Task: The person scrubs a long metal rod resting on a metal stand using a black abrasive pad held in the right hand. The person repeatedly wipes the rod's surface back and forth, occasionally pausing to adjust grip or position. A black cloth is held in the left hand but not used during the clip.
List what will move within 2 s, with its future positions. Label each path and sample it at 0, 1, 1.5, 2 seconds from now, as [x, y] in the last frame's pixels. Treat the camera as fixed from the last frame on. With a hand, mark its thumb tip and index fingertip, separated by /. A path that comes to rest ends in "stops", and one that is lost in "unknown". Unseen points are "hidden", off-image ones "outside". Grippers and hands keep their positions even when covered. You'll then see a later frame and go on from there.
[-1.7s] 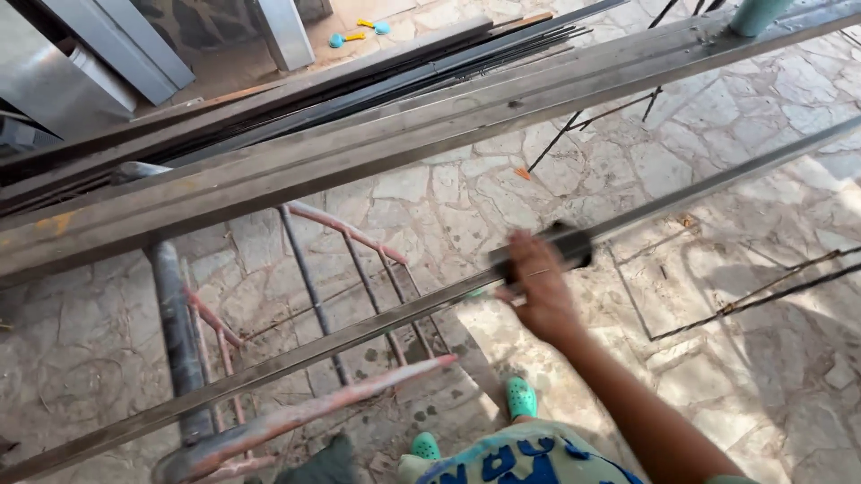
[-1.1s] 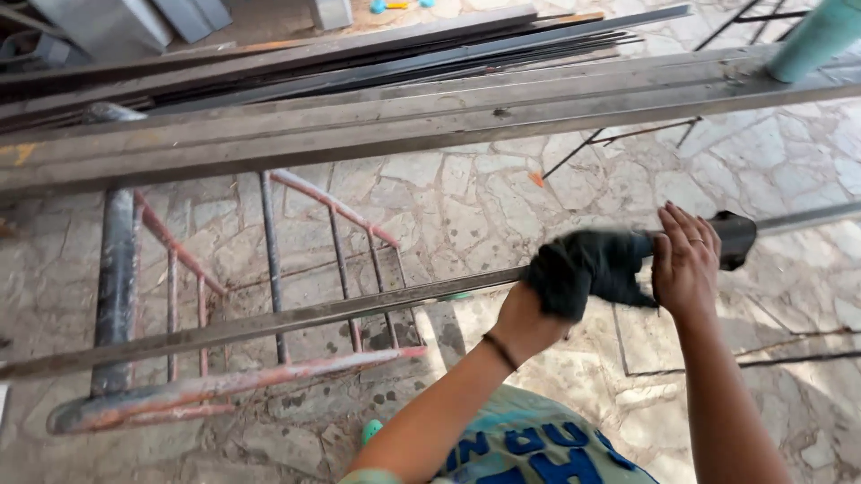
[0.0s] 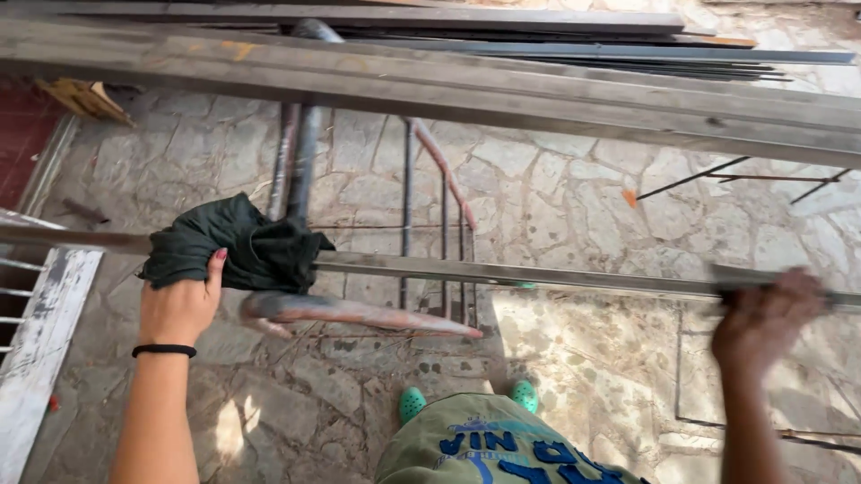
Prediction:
black abrasive pad: [760, 288] [321, 261] [367, 260] [513, 270]
dark cloth: [235, 247] [177, 242] [159, 250] [155, 245]
left hand: [229, 257]/[210, 245] [166, 236]/[148, 231] [151, 239]/[132, 233] [146, 235]/[131, 230]
right hand: [746, 285]/[777, 279] [285, 308]/[324, 226] [322, 297]/[371, 220] [459, 268]/[487, 257]

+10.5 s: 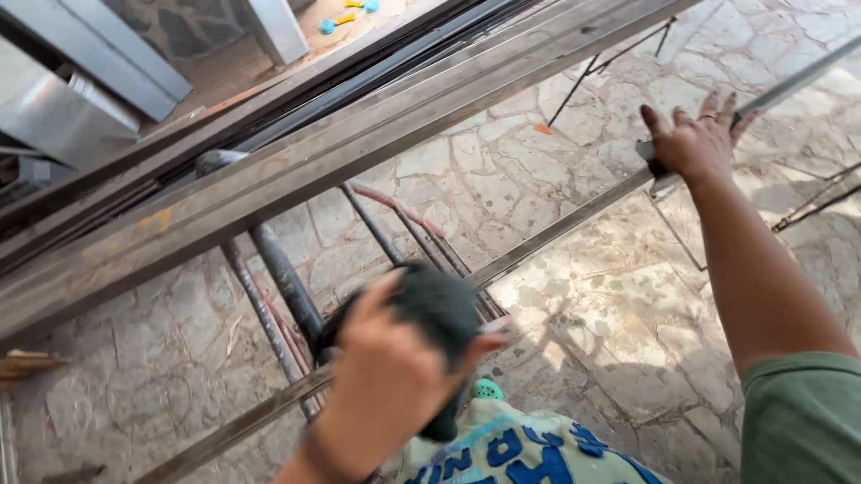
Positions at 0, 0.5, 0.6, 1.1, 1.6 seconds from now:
black abrasive pad: [679, 148] [686, 152] [681, 149] [618, 192] [411, 325]
dark cloth: [420, 323] [520, 253] [507, 269] [304, 367] outside
left hand: [503, 348]/[446, 352] [600, 237]/[560, 258] [535, 276]/[527, 277] [212, 373]/[245, 390] outside
right hand: [643, 102]/[674, 105] [646, 107]/[667, 116] [648, 102]/[669, 111] [555, 161]/[589, 137] [324, 324]/[350, 271]

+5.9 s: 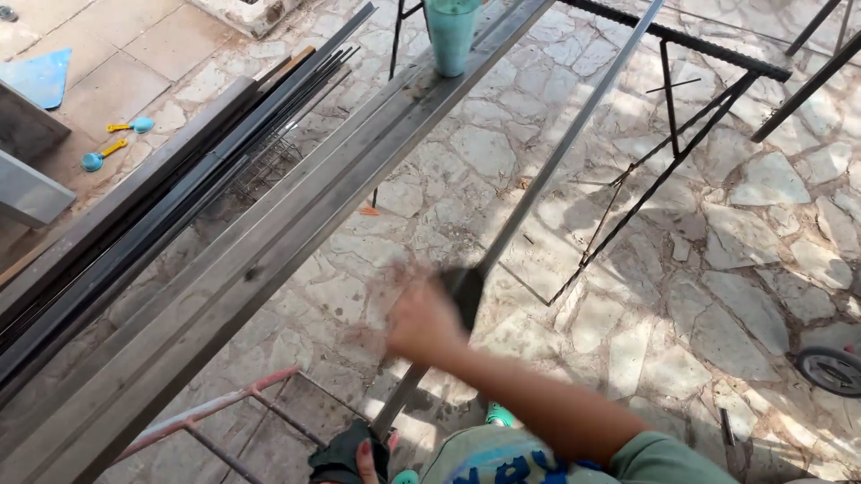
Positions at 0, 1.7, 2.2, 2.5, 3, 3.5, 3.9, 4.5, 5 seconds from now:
black abrasive pad: [455, 298] [629, 37] [642, 17] [634, 25] [644, 11] [638, 23] [663, 11] [638, 30] outside
dark cloth: hidden hidden [504, 220] [586, 105] [456, 301] [441, 316] [427, 331] [436, 288] [447, 307]
right hand: [394, 341]/[405, 340] [573, 40]/[592, 55] [602, 19]/[598, 22] [591, 24]/[591, 41] [607, 13]/[597, 25] [597, 27]/[585, 32] [610, 7]/outside [628, 61]/[604, 46] outside

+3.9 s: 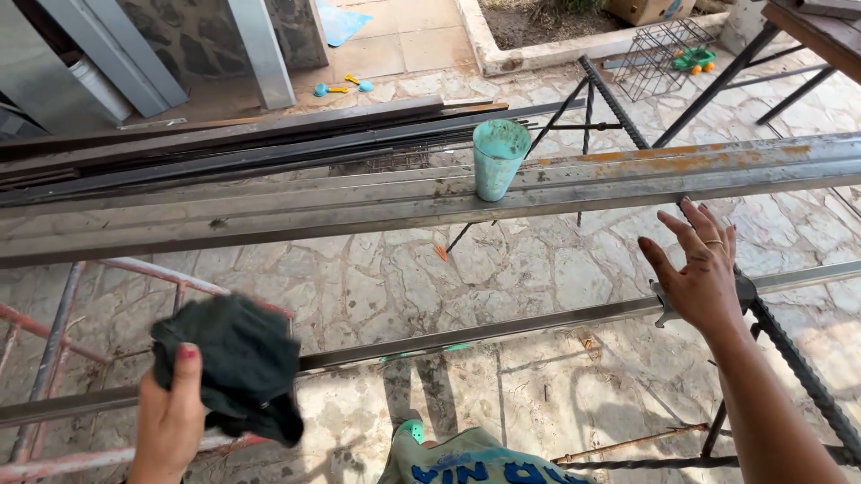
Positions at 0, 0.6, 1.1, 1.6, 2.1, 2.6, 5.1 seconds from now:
black abrasive pad: [706, 293] [712, 293] [546, 98] [500, 137] [511, 143] [506, 141] [443, 349]
dark cloth: [231, 363] [300, 344] [314, 368] [315, 358] [313, 360] [317, 355] hidden
left hand: [191, 343]/[203, 363] [216, 340]/[214, 340] [273, 319]/[267, 374] [277, 321]/[270, 373] [280, 324]/[271, 374] [284, 320]/[275, 365] unknown
right hand: [644, 246]/[657, 216] [688, 314]/[671, 280] [565, 121]/[569, 93] [515, 149]/[508, 143] [527, 145]/[524, 152] [514, 148]/[512, 151] [490, 322]/[453, 298]

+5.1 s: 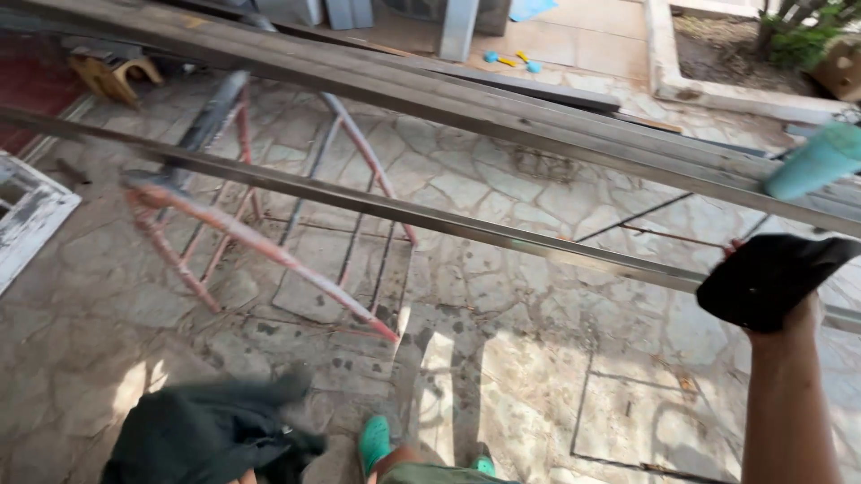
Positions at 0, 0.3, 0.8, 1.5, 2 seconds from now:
black abrasive pad: [770, 280] [600, 244] [343, 187] [408, 210] [234, 171]
dark cloth: hidden hidden hidden [36, 100] [94, 161]
right hand: [825, 274]/[774, 246] [606, 212]/[615, 198] [331, 173]/[326, 154] [393, 197]/[409, 188] [221, 148]/[253, 154]

